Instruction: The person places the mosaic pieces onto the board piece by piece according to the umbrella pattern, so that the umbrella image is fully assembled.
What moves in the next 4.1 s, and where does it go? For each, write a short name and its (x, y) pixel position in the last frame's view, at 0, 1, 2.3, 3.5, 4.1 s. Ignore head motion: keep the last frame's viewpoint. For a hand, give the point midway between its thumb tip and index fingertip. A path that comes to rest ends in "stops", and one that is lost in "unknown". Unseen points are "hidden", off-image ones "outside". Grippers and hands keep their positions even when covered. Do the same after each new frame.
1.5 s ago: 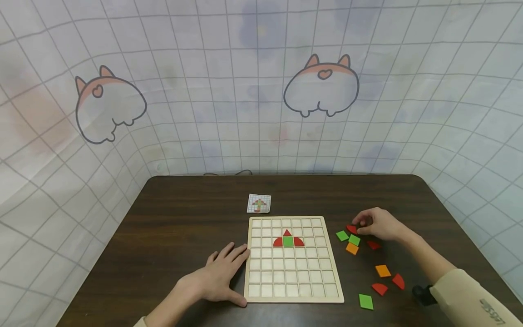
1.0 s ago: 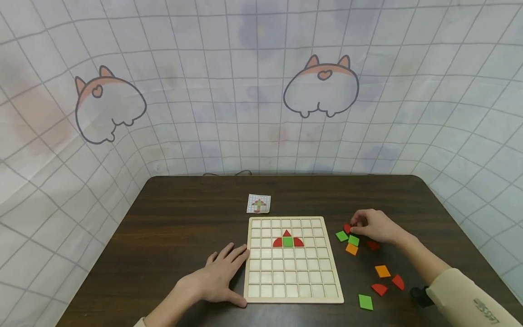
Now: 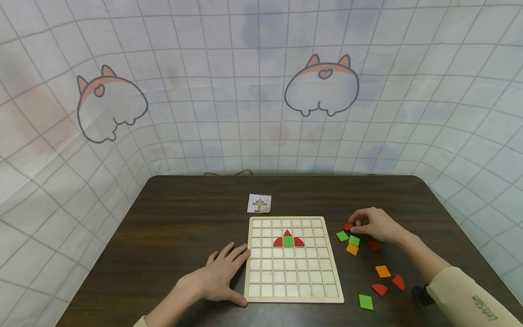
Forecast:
red quarter-circle tile: (348, 226) (320, 222) (276, 246) (268, 252) (266, 253)
right hand: (345, 224) (318, 222) (277, 244) (269, 250) (268, 251)

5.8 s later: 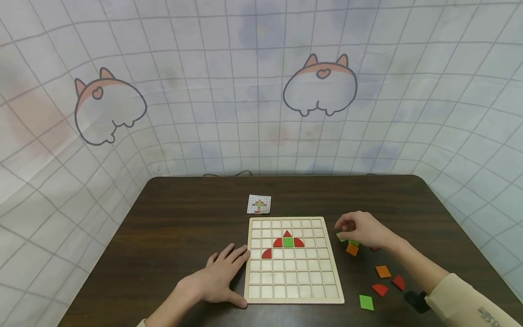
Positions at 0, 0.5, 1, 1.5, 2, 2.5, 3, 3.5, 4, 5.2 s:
green square tile: (342, 237) (342, 236) (340, 235) (339, 234) (339, 232) (331, 227) (317, 232) (296, 243) (284, 250) (278, 253)
right hand: (333, 230) (339, 234) (338, 234) (337, 234) (336, 230) (330, 226) (316, 231) (297, 242) (285, 248) (279, 251)

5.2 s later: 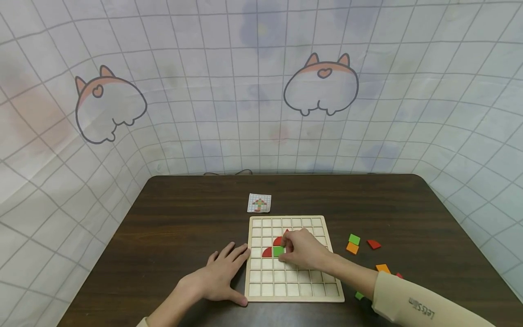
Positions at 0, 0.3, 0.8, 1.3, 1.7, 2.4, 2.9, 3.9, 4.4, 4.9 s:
green square tile: (354, 239) (354, 239) (354, 239) (354, 239) (354, 239) (354, 239) (354, 239) (351, 238) (350, 236) (350, 229)
right hand: (279, 250) (279, 249) (288, 248) (306, 242) (320, 239) (339, 239) (348, 246) stops

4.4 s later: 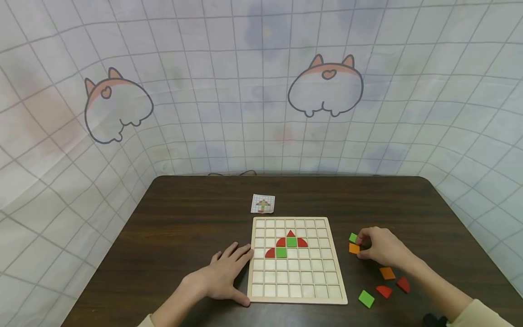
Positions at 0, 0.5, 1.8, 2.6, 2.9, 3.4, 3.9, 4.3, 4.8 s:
orange square tile: (354, 249) (354, 248) (327, 243) (307, 249) (300, 253) (294, 253) stops
right hand: (352, 247) (352, 247) (326, 242) (308, 247) (302, 250) (295, 251) (293, 251) (293, 250) (310, 241)

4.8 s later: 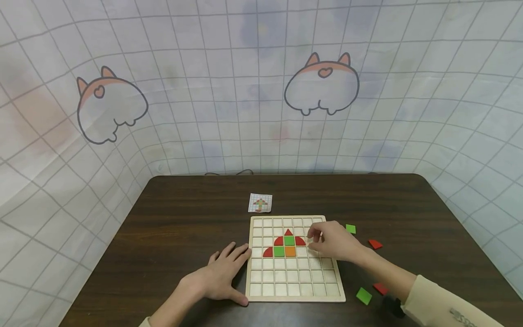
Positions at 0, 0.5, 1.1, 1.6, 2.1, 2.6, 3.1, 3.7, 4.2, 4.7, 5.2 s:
green square tile: (351, 229) (351, 229) (351, 228) (351, 228) (350, 228) (348, 228) (339, 228) (322, 235) (313, 241) (305, 248) (303, 251)
right hand: (307, 240) (328, 230) (346, 226) (349, 227) (348, 228) (346, 227) (336, 228) (321, 234) (312, 241) (305, 246) (302, 249)

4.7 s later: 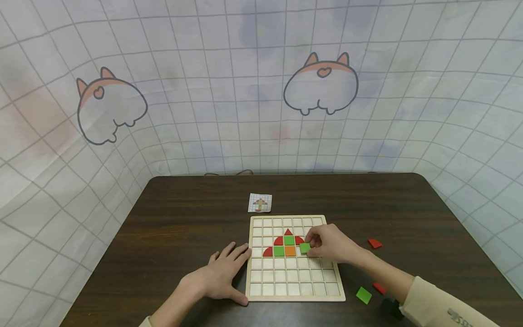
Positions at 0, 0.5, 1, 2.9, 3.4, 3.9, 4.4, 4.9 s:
red quarter-circle tile: (375, 243) (375, 243) (375, 243) (374, 243) (374, 243) (371, 241) (360, 238) (346, 237)
right hand: (304, 246) (302, 249) (302, 248) (367, 241) (368, 242) (364, 240) (354, 238) (341, 236)

